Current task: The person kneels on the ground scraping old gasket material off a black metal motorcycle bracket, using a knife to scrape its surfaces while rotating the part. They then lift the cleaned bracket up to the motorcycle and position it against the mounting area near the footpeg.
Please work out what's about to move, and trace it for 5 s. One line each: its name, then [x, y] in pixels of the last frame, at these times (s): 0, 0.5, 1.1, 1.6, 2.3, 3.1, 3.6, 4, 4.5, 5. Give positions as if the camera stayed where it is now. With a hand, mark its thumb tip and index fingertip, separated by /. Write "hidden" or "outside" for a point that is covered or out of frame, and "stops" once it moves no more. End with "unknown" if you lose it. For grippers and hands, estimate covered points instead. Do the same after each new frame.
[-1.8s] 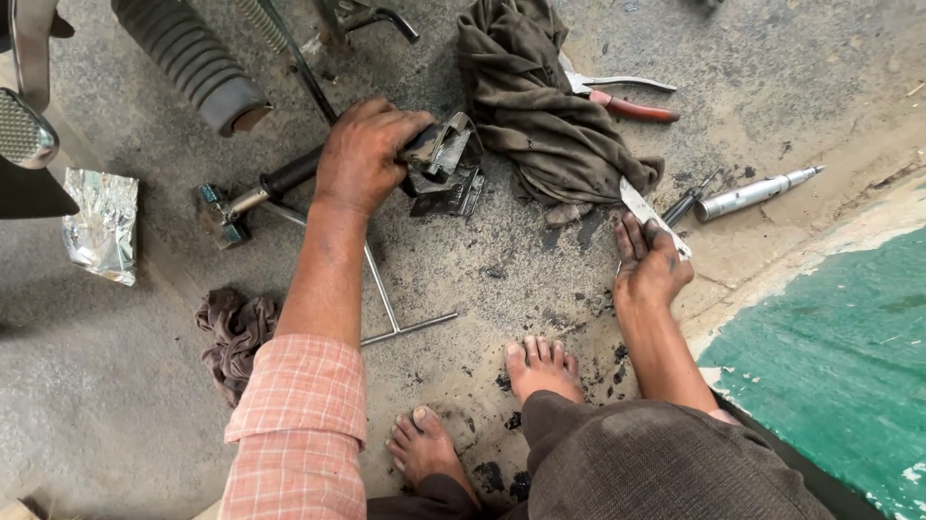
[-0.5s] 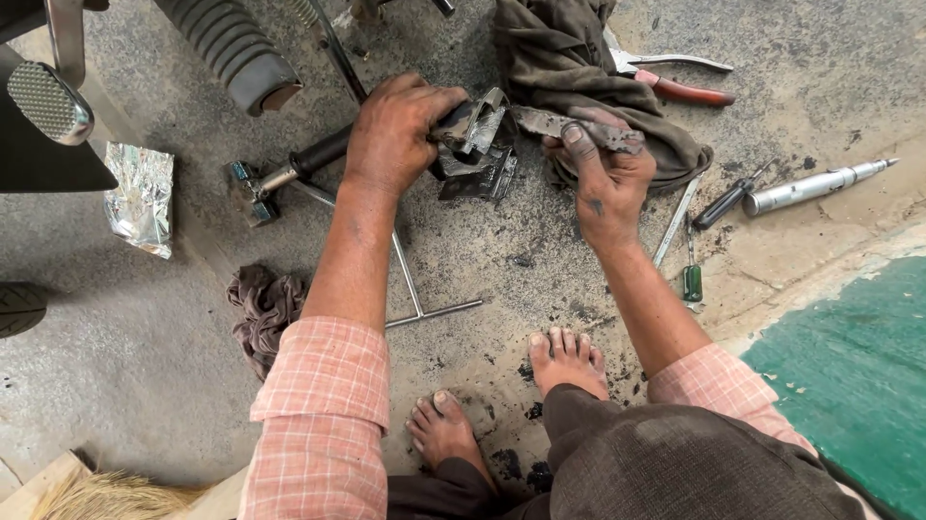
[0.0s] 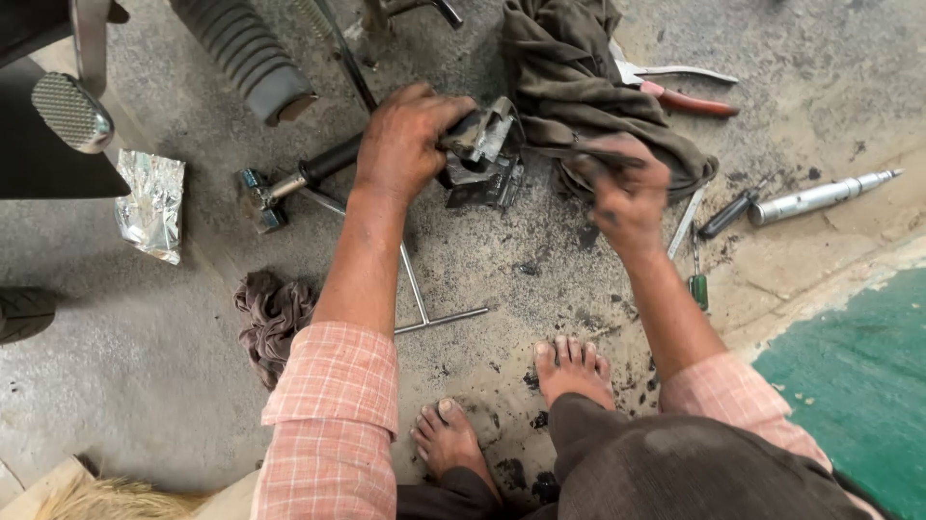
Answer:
flat metal scraping knife: [586, 153] [585, 132] [575, 145] [566, 145] [547, 172] [547, 168] [550, 169] [564, 166] [561, 152] [569, 160]
left hand: [435, 139]/[471, 102] [437, 139]/[471, 101] [444, 138]/[472, 98] [442, 143]/[472, 102] [443, 138]/[466, 103] [438, 131]/[469, 93] [440, 130]/[467, 89] [443, 126]/[473, 87] [449, 124]/[476, 88] [451, 129]/[485, 97]
right hand: [584, 158]/[588, 148] [574, 137]/[576, 124] [564, 144]/[564, 132] [555, 148]/[559, 135] [538, 178]/[538, 160] [556, 172]/[551, 169] [557, 184]/[553, 173] [545, 187]/[540, 183] [546, 160]/[541, 156] [572, 153]/[570, 148]

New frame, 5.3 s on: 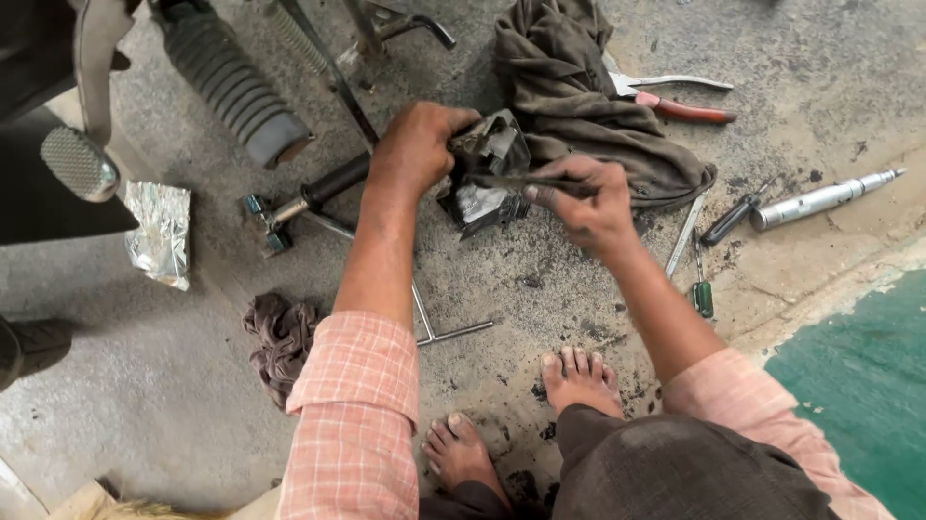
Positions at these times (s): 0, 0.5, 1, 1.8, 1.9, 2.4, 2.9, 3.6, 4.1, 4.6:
black metal motorcycle bracket: [489, 170] [482, 169] [485, 176] [516, 120] [526, 138] [530, 181] [518, 189] [509, 194] [504, 195] [479, 194]
flat metal scraping knife: [530, 182] [536, 179] [548, 185] [643, 202] [627, 226] [573, 205] [551, 226] [551, 235] [546, 229] [540, 237]
left hand: [438, 148]/[477, 111] [445, 142]/[476, 112] [440, 148]/[482, 115] [444, 150]/[441, 99] [465, 179]/[446, 140] [482, 211]/[468, 189] [474, 214]/[455, 196] [471, 237]/[437, 204] [467, 211]/[441, 210] [448, 215]/[396, 230]
right hand: [546, 176]/[541, 172] [532, 193]/[527, 191] [551, 175]/[538, 173] [654, 209]/[658, 190] [641, 234]/[646, 209] [589, 211]/[587, 193] [582, 237]/[575, 222] [573, 252]/[562, 231] [572, 254]/[562, 235] [596, 261]/[567, 238]

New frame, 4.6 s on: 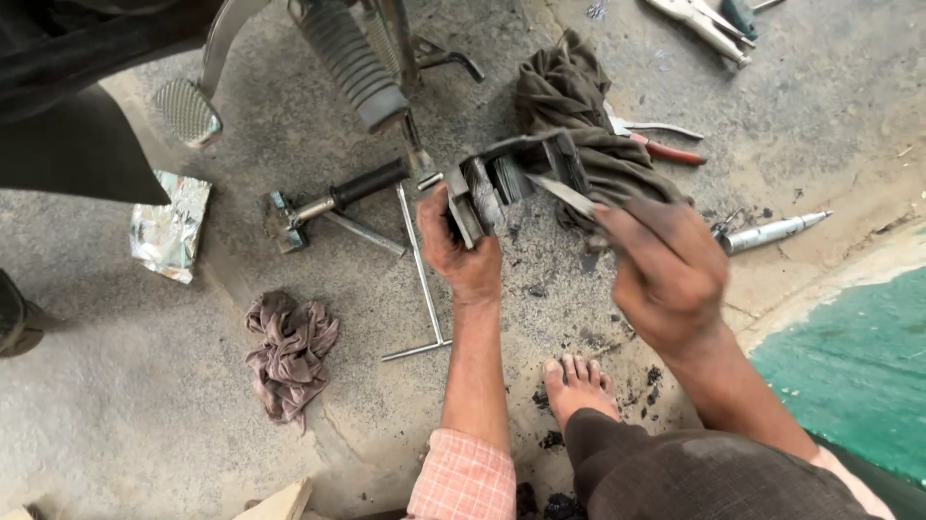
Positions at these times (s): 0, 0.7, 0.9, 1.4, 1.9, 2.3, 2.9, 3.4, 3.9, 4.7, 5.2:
black metal motorcycle bracket: [512, 181] [534, 173] [519, 174] [522, 173] [523, 179] [523, 182] [544, 183] [522, 183] [517, 175] [525, 176] [534, 178]
flat metal scraping knife: [582, 204] [569, 198] [573, 209] [560, 185] [563, 187] [581, 204] [600, 210] [611, 239] [608, 253] [583, 213] [552, 217]
left hand: [475, 202]/[440, 200] [492, 200]/[472, 182] [493, 206]/[470, 193] [480, 205]/[468, 182] [487, 195]/[468, 186] [487, 206]/[470, 189] [512, 197]/[491, 188] [486, 211]/[475, 196] [492, 198]/[467, 192] [512, 201]/[490, 183] [522, 205]/[497, 190]
right hand: [626, 227]/[608, 203] [604, 227]/[585, 187] [605, 235]/[583, 199] [602, 217]/[575, 180] [606, 218]/[583, 186] [612, 223]/[606, 204] [623, 233]/[620, 210] [605, 262]/[590, 252] [605, 245]/[611, 229] [595, 225]/[606, 211] [565, 235]/[554, 215]

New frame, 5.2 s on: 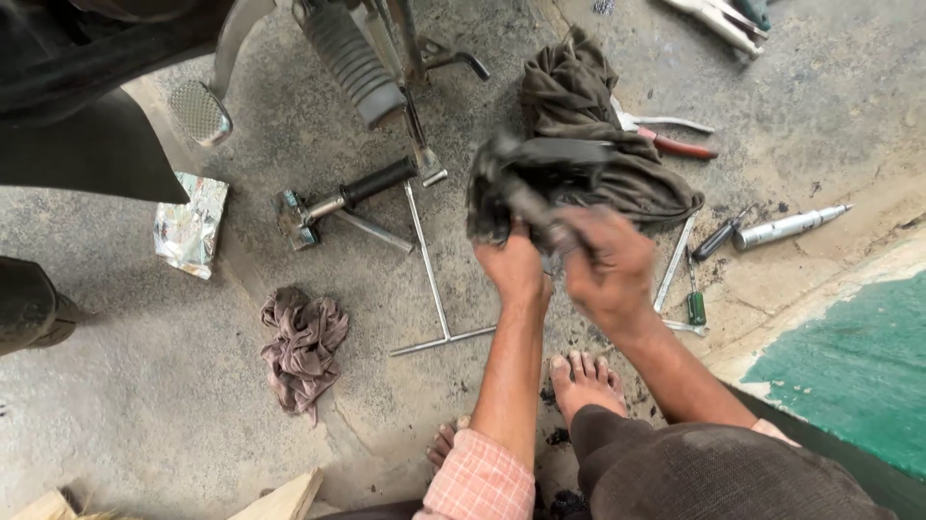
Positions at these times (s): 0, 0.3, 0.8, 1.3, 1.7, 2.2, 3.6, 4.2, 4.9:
black metal motorcycle bracket: [531, 181] [541, 174] [532, 182] [534, 178] [564, 193] [559, 191] [566, 226] [570, 226] [559, 219]
flat metal scraping knife: [547, 220] [572, 199] [581, 202] [643, 191] [649, 171] [615, 217] [591, 242] [603, 264] [606, 255]
left hand: [520, 207]/[495, 193] [530, 210]/[486, 197] [512, 216]/[463, 204] [502, 221]/[481, 196] [519, 231]/[511, 195] [516, 223]/[505, 196] [519, 243]/[532, 204] [524, 232]/[529, 207] [505, 234]/[518, 198]
right hand: [560, 237]/[548, 217] [581, 195]/[581, 172] [590, 202]/[586, 183] [641, 197]/[653, 174] [639, 182]/[639, 173] [612, 222]/[625, 190] [618, 261]/[588, 246] [631, 268]/[598, 262] [637, 268]/[606, 266]

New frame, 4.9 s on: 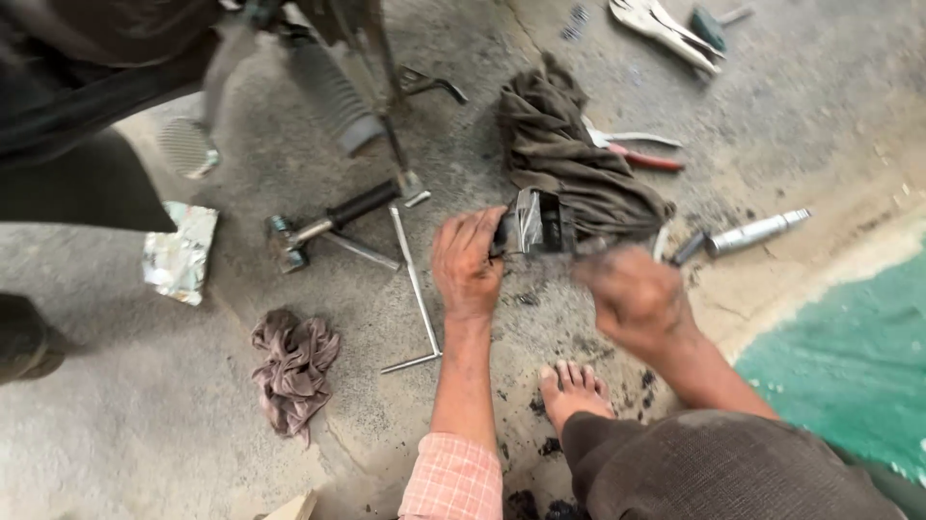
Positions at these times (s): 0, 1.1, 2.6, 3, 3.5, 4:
flat metal scraping knife: [582, 257] [558, 227] [573, 266] [556, 215] [553, 215] [554, 227]
right hand: [611, 268]/[582, 268] [601, 245]/[577, 226] [596, 275]/[573, 260] [597, 235]/[573, 220] [595, 231]/[573, 214] [598, 246]/[573, 232]

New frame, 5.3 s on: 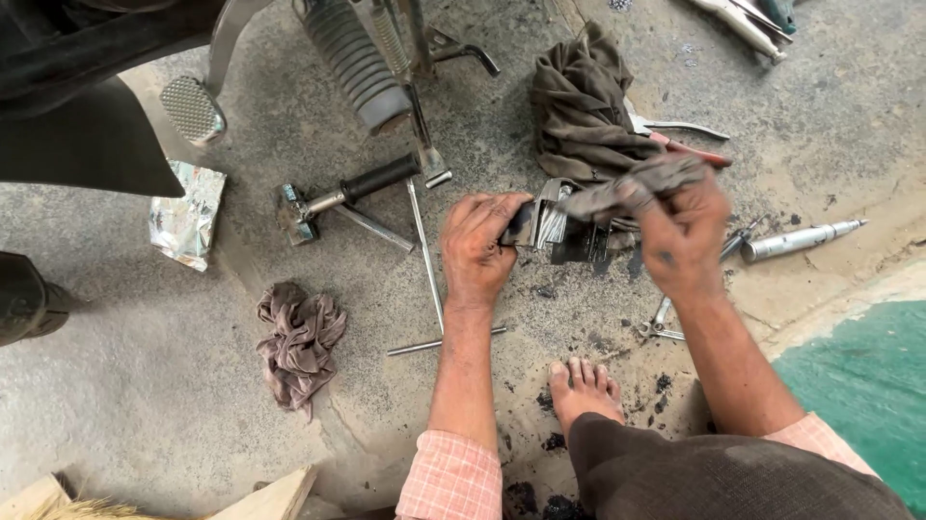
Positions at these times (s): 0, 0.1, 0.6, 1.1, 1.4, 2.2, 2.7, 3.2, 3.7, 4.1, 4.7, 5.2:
black metal motorcycle bracket: [564, 225] [558, 218] [568, 217] [559, 212] [559, 218] [559, 219] [555, 217] [547, 223] [550, 241] [556, 250] [550, 249] [548, 250]
flat metal scraping knife: [631, 189] [603, 224] [649, 214] [653, 195] [601, 182] [598, 187] [615, 203] [591, 226] [599, 201] [598, 192] [597, 181] [616, 183]
left hand: [502, 231]/[523, 194] [501, 227]/[523, 193] [510, 231]/[534, 186] [500, 218]/[520, 179] [519, 207]/[522, 184] [502, 221]/[523, 189] [504, 218]/[514, 189] [510, 217]/[519, 194] [511, 228]/[523, 202] [515, 235]/[534, 204] [513, 231]/[528, 205] [513, 224]/[524, 202]
right hand: [633, 183]/[641, 169] [612, 211]/[617, 212] [636, 225]/[638, 220] [664, 191]/[684, 185] [588, 182]/[606, 165] [586, 189]/[597, 173] [619, 198]/[630, 185] [577, 237]/[575, 228] [591, 205]/[583, 203] [591, 191]/[594, 182] [594, 176]/[598, 169] [614, 178]/[612, 174]

